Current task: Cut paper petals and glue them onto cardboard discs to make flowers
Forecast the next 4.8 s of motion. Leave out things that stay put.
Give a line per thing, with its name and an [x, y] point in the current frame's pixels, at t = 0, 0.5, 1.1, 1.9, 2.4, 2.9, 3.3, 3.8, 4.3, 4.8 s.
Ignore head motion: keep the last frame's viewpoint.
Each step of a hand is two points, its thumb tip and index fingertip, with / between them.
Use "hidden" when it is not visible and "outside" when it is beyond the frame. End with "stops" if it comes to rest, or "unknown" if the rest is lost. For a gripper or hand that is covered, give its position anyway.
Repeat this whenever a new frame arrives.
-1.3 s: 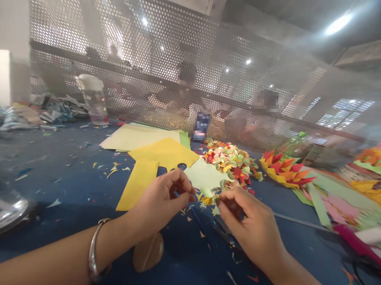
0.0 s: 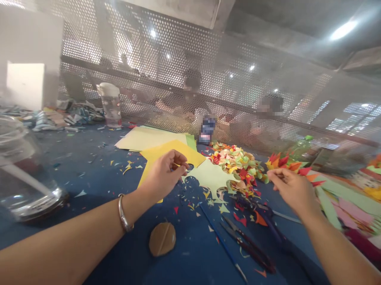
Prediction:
large yellow paper sheet with round cutouts: [173, 149] [173, 149] [173, 149] [173, 149] [173, 149] [175, 156] [180, 143] [215, 162] [231, 151] [224, 169]
left hand: [185, 167]/[184, 163] [168, 157]/[172, 156] [169, 172]/[162, 157] [153, 175]/[161, 163] [148, 153]/[144, 147] [153, 145]/[150, 143] [157, 121]/[156, 120] [182, 130]/[182, 128] unknown
right hand: [268, 174]/[268, 177] [261, 183]/[261, 186] [255, 188]/[257, 194] [250, 190]/[252, 194] [249, 190]/[251, 196] [247, 191]/[251, 197] [248, 190]/[249, 194] [249, 188]/[239, 181] [256, 184]/[252, 185] [251, 191]/[250, 193]

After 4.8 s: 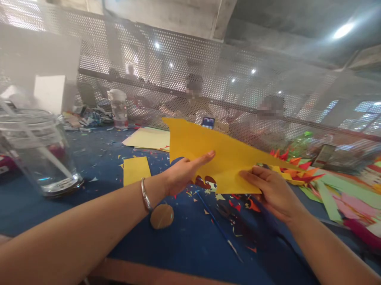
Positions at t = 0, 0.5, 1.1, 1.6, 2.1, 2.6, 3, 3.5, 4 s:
large yellow paper sheet with round cutouts: [217, 157] [178, 124] [190, 132] [203, 142] [205, 144] [215, 148] [212, 141] [219, 141] [208, 126]
large brown cardboard disc: [162, 216] [162, 216] [163, 218] [212, 180] [211, 182] [211, 183] [211, 171] [217, 176] [227, 173]
left hand: [214, 153]/[220, 158] [180, 132]/[182, 126] [189, 147]/[193, 142] [199, 157]/[205, 155] [202, 162]/[204, 163] [210, 182]/[217, 167] [206, 169]/[211, 154] [213, 170]/[217, 157] [213, 166]/[227, 168]
right hand: [240, 174]/[241, 177] [222, 177]/[225, 186] [160, 233]/[165, 210] [211, 187]/[214, 171] [211, 190]/[213, 174] [212, 190]/[213, 176] [229, 169]/[236, 159] [225, 172]/[225, 173] [235, 170]/[233, 165]

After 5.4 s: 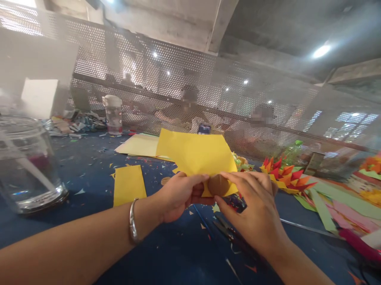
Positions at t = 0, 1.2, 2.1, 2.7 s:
large yellow paper sheet with round cutouts: [199, 156] [197, 168] stops
large brown cardboard disc: [218, 185] [209, 198] stops
left hand: [210, 176]/[218, 176] [213, 184]/[216, 189] [211, 184]/[216, 189] [214, 189]/[217, 194]
right hand: [220, 194]/[222, 175] [218, 206]/[209, 184] [217, 209]/[208, 185] [217, 209]/[207, 187]

